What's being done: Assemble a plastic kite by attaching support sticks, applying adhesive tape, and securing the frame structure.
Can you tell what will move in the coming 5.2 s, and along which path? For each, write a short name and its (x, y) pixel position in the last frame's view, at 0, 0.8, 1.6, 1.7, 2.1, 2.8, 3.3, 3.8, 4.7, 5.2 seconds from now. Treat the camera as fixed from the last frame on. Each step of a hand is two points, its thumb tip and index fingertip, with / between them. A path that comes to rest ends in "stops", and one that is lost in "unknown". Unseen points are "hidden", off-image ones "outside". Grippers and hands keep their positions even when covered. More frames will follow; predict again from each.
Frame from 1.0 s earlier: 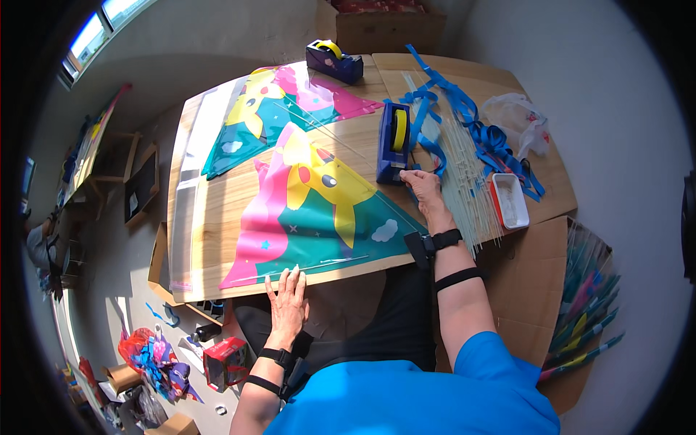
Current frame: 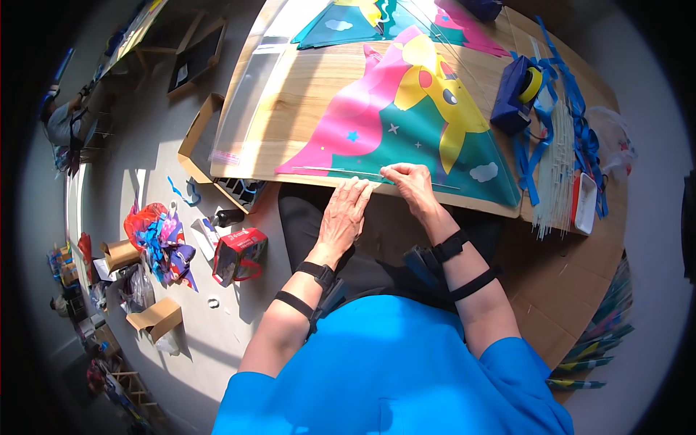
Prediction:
teal and pink Pikachu kite: (405, 125) (405, 125) (405, 125) (405, 125) (405, 125) (405, 125) (405, 125) (403, 131) outside (395, 9)
left hand: (361, 208)/(372, 183) (360, 206)/(373, 180) (360, 205)/(371, 184) (361, 205)/(372, 182) (362, 205)/(374, 179) (362, 205)/(374, 180) (365, 194)/(378, 170) (358, 196)/(364, 189) unknown
right hand: (383, 171)/(385, 174) (383, 171)/(386, 172) (381, 170)/(384, 171) (381, 170)/(385, 171) (383, 170)/(385, 172) (377, 171)/(392, 161) (386, 161)/(397, 154) (424, 213)/(420, 201) (510, 103)/(576, 131) (594, 145)/(589, 143)

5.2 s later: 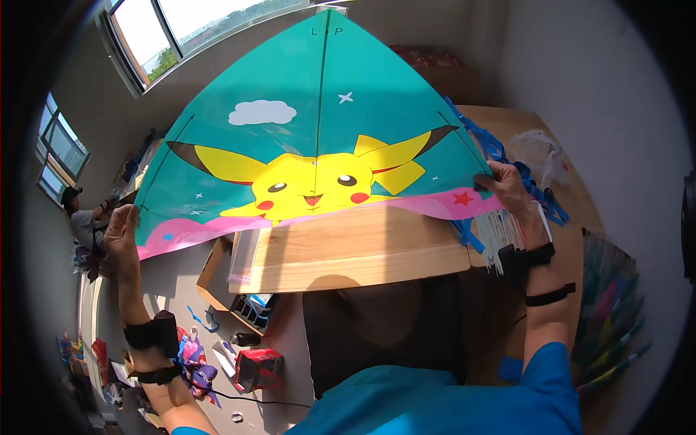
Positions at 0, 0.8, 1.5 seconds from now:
teal and pink Pikachu kite: (315, 163) (353, 222) (354, 232)
left hand: (129, 210)/(131, 206) (254, 205)/(251, 206) (333, 257)/(325, 234)
right hand: (471, 178)/(472, 179) (448, 174)/(449, 169) (370, 261)/(375, 236)

